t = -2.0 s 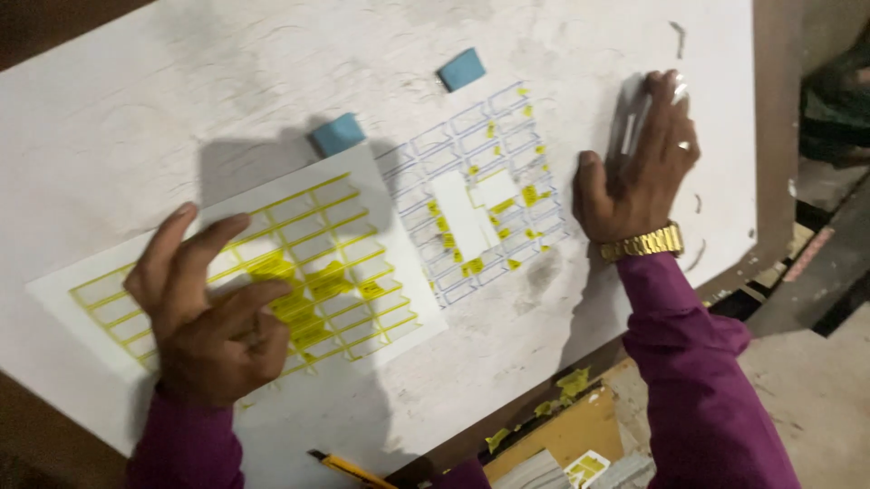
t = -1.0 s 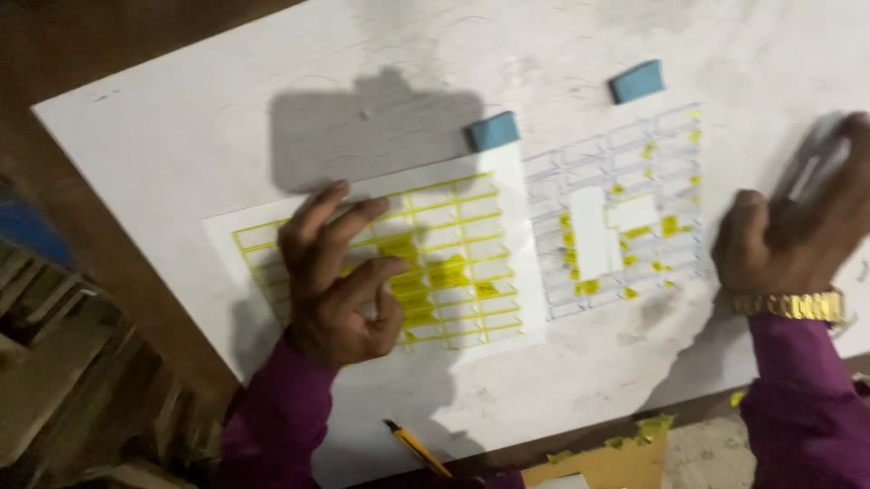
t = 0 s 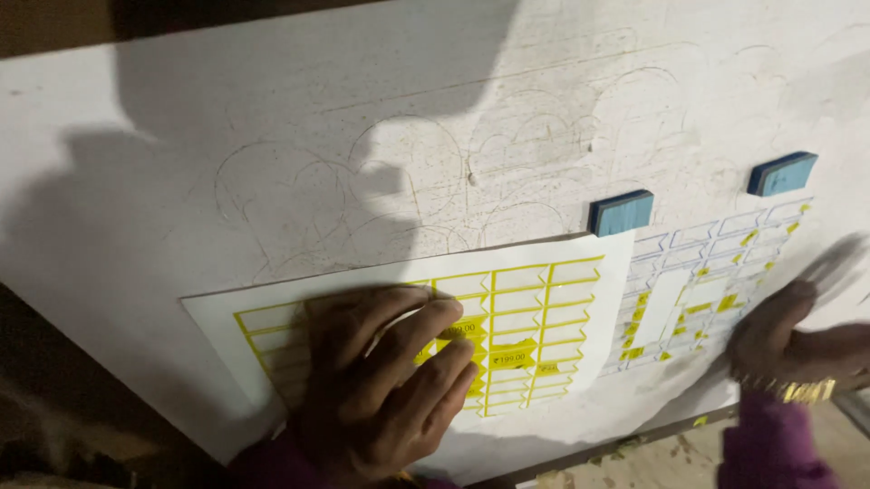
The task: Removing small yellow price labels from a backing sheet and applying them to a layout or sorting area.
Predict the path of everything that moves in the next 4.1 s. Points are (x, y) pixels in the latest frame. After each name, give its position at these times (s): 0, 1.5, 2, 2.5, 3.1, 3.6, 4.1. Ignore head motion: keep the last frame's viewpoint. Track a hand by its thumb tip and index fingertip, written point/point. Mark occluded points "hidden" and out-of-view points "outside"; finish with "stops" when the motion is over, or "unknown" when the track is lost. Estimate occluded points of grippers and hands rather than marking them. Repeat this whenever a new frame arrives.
small white sticker scrap: hidden (670, 378) (675, 463) (724, 463) (812, 414) (773, 345) outside
thin white sticker strip: hidden hidden hidden hidden (709, 403) (752, 414) (772, 280)
left hand: (467, 366)/(461, 348) (453, 347)/(449, 347) (652, 461)/(657, 446) (674, 456)/(684, 448) (670, 396)/(676, 399) (720, 415)/(736, 402) (686, 332)/(730, 303)
right hand: (801, 301)/(868, 318) (697, 406)/(676, 368) (626, 450)/(623, 425) (674, 450)/(685, 440) (732, 443)/(791, 435) (719, 411)/(761, 345) (762, 293)/outside

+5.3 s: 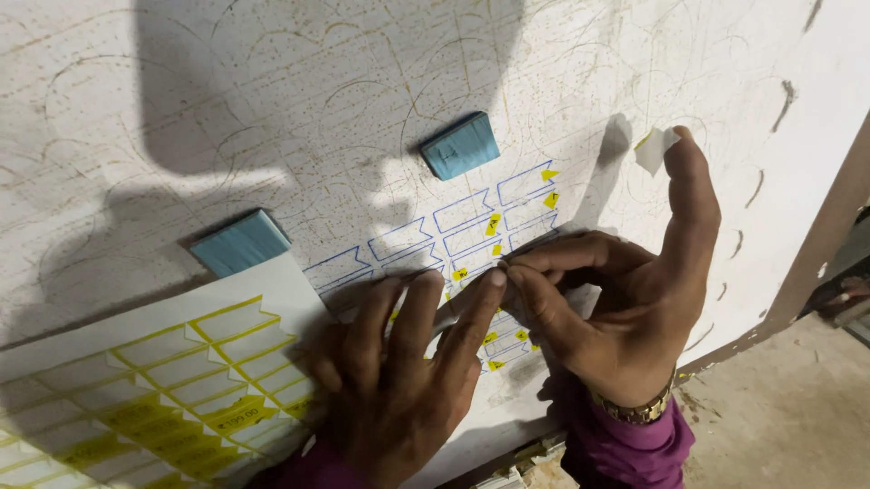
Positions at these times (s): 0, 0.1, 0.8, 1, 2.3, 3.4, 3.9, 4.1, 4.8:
small white sticker scrap: (654, 148) (657, 146) (722, 171) (735, 189) outside hidden (586, 482) outside outside
left hand: (466, 330)/(491, 283) (466, 326)/(487, 282) (463, 327)/(477, 298) (446, 346)/(469, 312) outside outside outside outside outside
right hand: (526, 265)/(681, 149) (526, 262)/(684, 148) (516, 252)/(747, 191) (500, 275)/(756, 211) outside/(680, 483) (576, 453)/(608, 432) (577, 469)/(586, 484) outside (582, 485)/outside

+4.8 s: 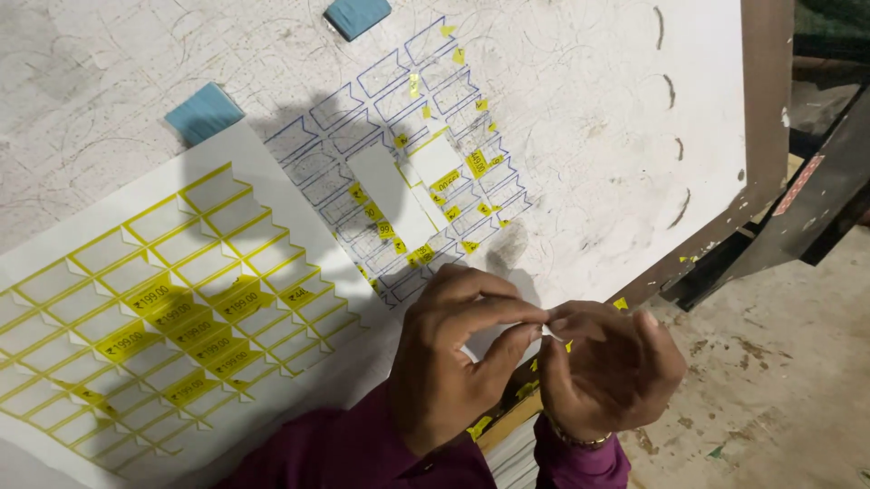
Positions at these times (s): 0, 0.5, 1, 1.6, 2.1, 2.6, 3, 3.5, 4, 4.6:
small white sticker scrap: (546, 330) (548, 392) (560, 280) (600, 235) (586, 120) (590, 60) (477, 74) (485, 71) (484, 67) (515, 57)
left hand: (530, 328)/(534, 301) (518, 328)/(533, 324) (499, 317)/(522, 317) (472, 339)/(464, 291) (473, 294)/(461, 272) (485, 291)/(466, 291) (465, 290)/(458, 267) (479, 291)/(466, 265) (472, 295)/(465, 275) (470, 308)/(460, 295)
right hand: (555, 330)/(654, 314) (529, 381)/(616, 409) (545, 334)/(612, 273) (556, 288)/(643, 233) (582, 185)/(677, 124) (569, 145)/(600, 122) (463, 124)/(593, 23) (472, 111)/(617, 7) (468, 107)/(610, 11) (504, 111)/(523, 49)

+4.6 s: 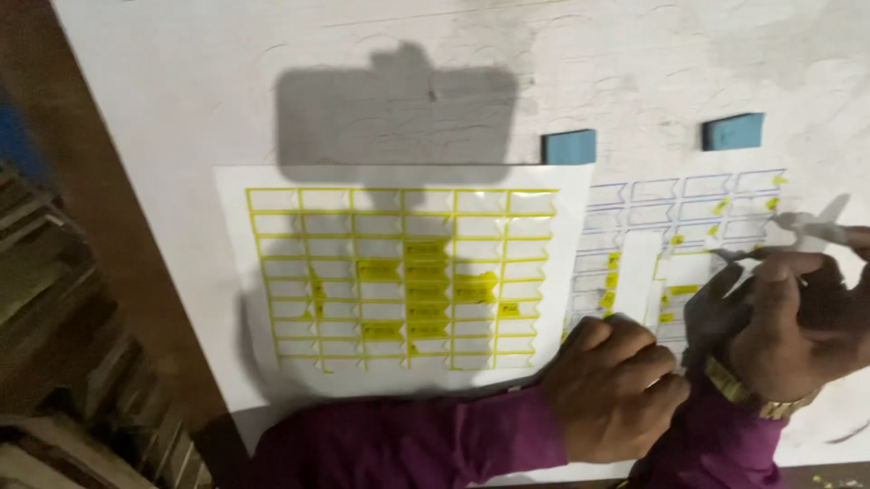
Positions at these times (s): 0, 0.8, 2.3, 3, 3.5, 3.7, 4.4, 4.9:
small white sticker scrap: (820, 231) (817, 224) (775, 180) (739, 167) (737, 171) (734, 166) (704, 165) (847, 169)
left hand: (668, 405)/(665, 389) (666, 405)/(662, 386) (674, 342)/(684, 301) (635, 285)/(671, 239) (631, 291)/(677, 240) (628, 297)/(675, 242) (638, 303)/(657, 253) (632, 281)/(657, 247)
right hand: (775, 263)/(834, 229) (763, 274)/(756, 283) (742, 237)/outside (706, 229)/outside (710, 228)/outside (712, 227)/outside (705, 219)/(836, 123) (799, 204)/outside

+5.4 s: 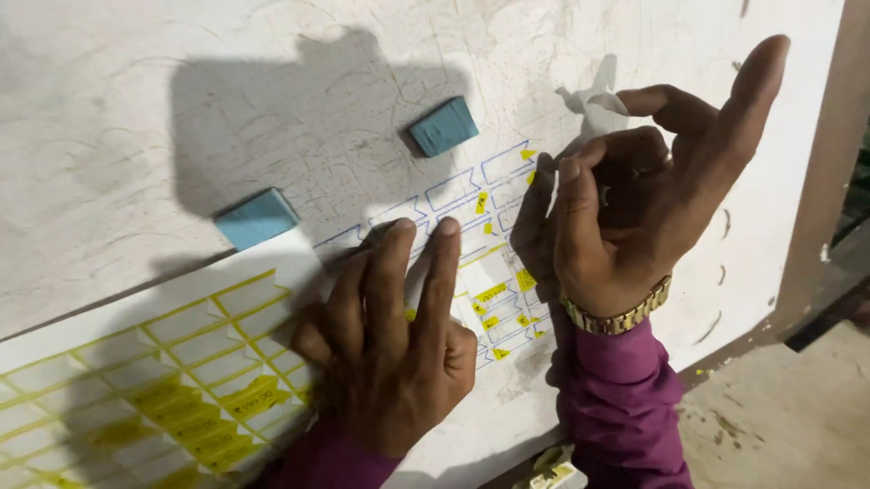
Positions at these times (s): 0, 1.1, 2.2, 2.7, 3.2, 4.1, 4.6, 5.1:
small white sticker scrap: (604, 109) (643, 73) (649, 74) (650, 75) (611, 97) (616, 93) (622, 118) (605, 105)
left hand: (429, 313)/(454, 227) (562, 458)/(538, 475) unknown
right hand: (579, 162)/(762, 81) (616, 127)/(633, 110) (682, 73)/(688, 52) (677, 111)/(662, 94) (651, 112)/(668, 85) (644, 96)/(667, 73) (653, 118)/(663, 121) (628, 101)/(650, 96)

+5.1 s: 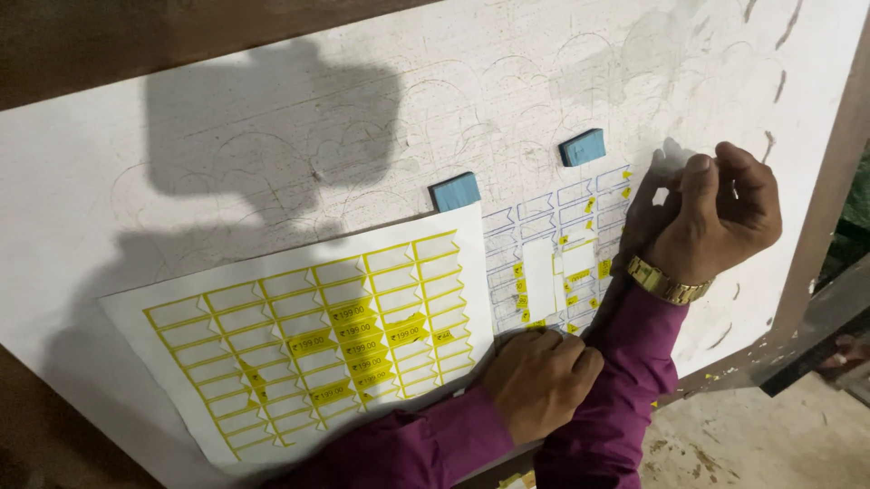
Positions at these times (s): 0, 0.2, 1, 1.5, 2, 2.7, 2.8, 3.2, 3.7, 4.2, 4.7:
right hand: (706, 154)/(720, 153) (706, 154)/(722, 148) (705, 155)/(722, 153) (704, 155)/(721, 158) (713, 165)/(720, 159) (708, 160)/(713, 156) (708, 162)/(711, 161) (698, 153)/(708, 158) (698, 165)/(699, 162) (695, 169)/(711, 164) (695, 174)/(698, 159)

